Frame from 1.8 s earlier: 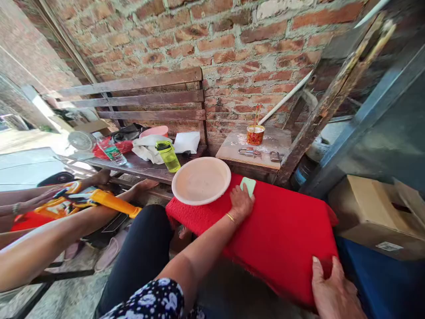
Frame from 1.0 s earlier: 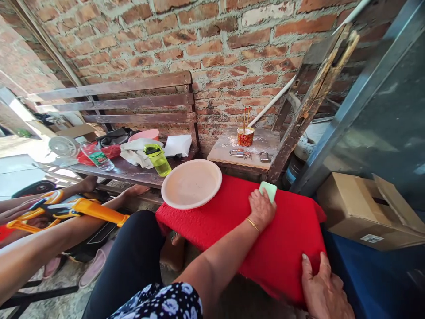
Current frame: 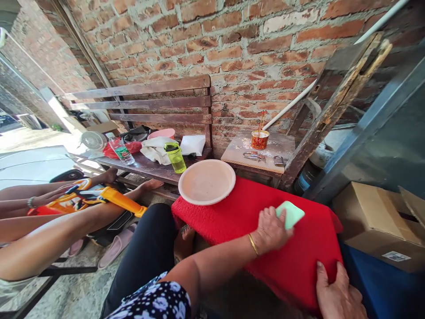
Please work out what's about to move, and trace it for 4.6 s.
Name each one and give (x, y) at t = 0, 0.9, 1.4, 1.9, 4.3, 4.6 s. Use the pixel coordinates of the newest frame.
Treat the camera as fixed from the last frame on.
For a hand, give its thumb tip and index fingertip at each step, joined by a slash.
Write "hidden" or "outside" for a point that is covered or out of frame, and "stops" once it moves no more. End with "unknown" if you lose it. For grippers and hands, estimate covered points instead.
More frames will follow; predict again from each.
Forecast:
light green scrub brush: (288, 215) (269, 269) (272, 253) (339, 273) (295, 246) (288, 241)
left hand: (290, 229)/(281, 209) (261, 274)/(269, 266) (233, 227)/(240, 217) (232, 231)/(239, 219) unknown
right hand: (322, 260)/(341, 266) (285, 266)/(283, 248) (267, 251)/(270, 239) (318, 262)/(330, 258) (285, 245)/(297, 242) (276, 237)/(288, 237)

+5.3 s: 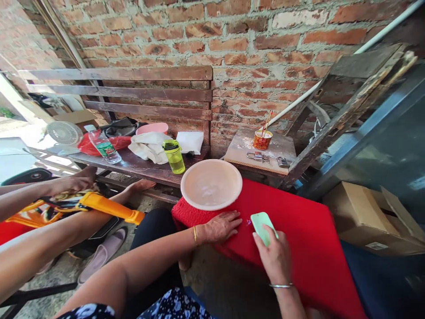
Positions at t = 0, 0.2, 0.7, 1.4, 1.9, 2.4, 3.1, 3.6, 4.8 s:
light green scrub brush: (264, 229) (270, 230) (247, 221) (252, 217) (260, 210) (330, 231) (310, 217) (310, 215) (267, 191)
left hand: (238, 232)/(243, 222) (227, 238)/(232, 222) (226, 236)/(231, 222) stops
right hand: (256, 231)/(262, 225) (264, 236)/(268, 228) (243, 226)/(246, 218) (248, 223)/(251, 215) (255, 214)/(259, 209) (319, 225)/(331, 229) (301, 217)/(312, 218) (303, 214)/(312, 215) (264, 196)/(267, 192)

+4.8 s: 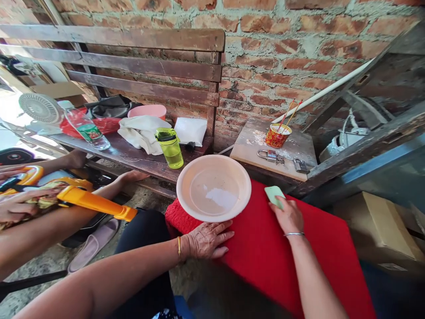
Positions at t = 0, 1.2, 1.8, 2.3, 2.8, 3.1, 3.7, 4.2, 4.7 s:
light green scrub brush: (276, 198) (329, 220) (288, 219) (254, 218) (315, 248) (263, 233) (254, 245) (295, 269) outside
right hand: (272, 203)/(276, 198) (318, 221)/(328, 222) unknown

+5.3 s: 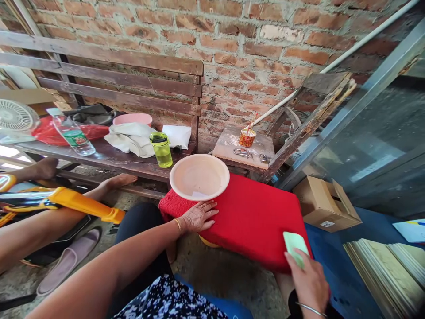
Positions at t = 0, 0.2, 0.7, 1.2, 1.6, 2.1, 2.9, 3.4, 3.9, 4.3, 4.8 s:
light green scrub brush: (297, 250) (302, 251) (307, 261) (226, 223) (287, 231) (282, 225) (308, 246) (242, 207) (251, 208) (282, 216) (233, 199)
left hand: (213, 222)/(218, 212) (213, 222)/(218, 212) (213, 222)/(218, 212) (210, 214)/(217, 207) stops
right hand: (288, 251)/(293, 248) (290, 252)/(296, 251) (296, 260)/(299, 258) (226, 231)/(227, 225) (277, 233)/(282, 233) (276, 230)/(281, 227) (296, 244)/(302, 245) (240, 215)/(242, 210) (248, 214)/(252, 210) (276, 218)/(282, 219) (232, 205)/(235, 201)

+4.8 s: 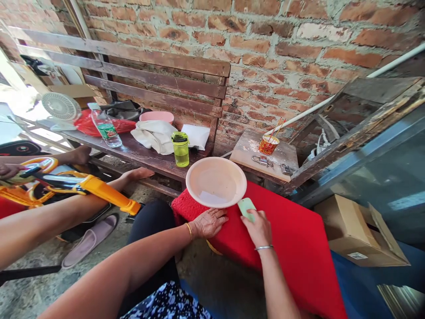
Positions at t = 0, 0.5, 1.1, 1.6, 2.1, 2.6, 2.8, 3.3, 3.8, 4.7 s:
light green scrub brush: (248, 210) (335, 242) (261, 190) (308, 211) (283, 209) (270, 211) (249, 206) (334, 248) (272, 226) (338, 254)
right hand: (246, 216)/(249, 212) (320, 234)/(331, 242) (259, 195)/(261, 192) (300, 211)/(307, 214) (278, 213)/(283, 212) (267, 215)/(271, 214) (246, 212)/(248, 208) (320, 241)/(330, 247) (267, 233)/(270, 229) (323, 248)/(332, 254)

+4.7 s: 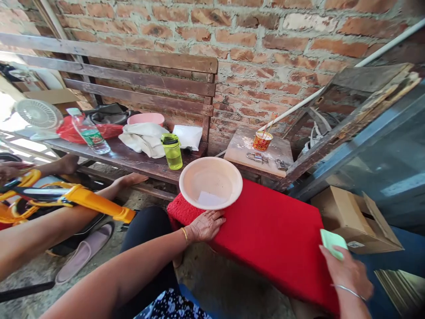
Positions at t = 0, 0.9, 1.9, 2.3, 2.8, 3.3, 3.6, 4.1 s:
light green scrub brush: (334, 245) hidden (217, 236) (321, 282) (224, 227) (330, 273) (227, 226) (349, 273)
left hand: (218, 227)/(225, 220) (215, 222)/(222, 216) (204, 225)/(211, 224) (213, 249)/(223, 228) (208, 238)/(211, 215) (209, 241)/(214, 216) (208, 243)/(212, 217) (214, 247)/(224, 228)

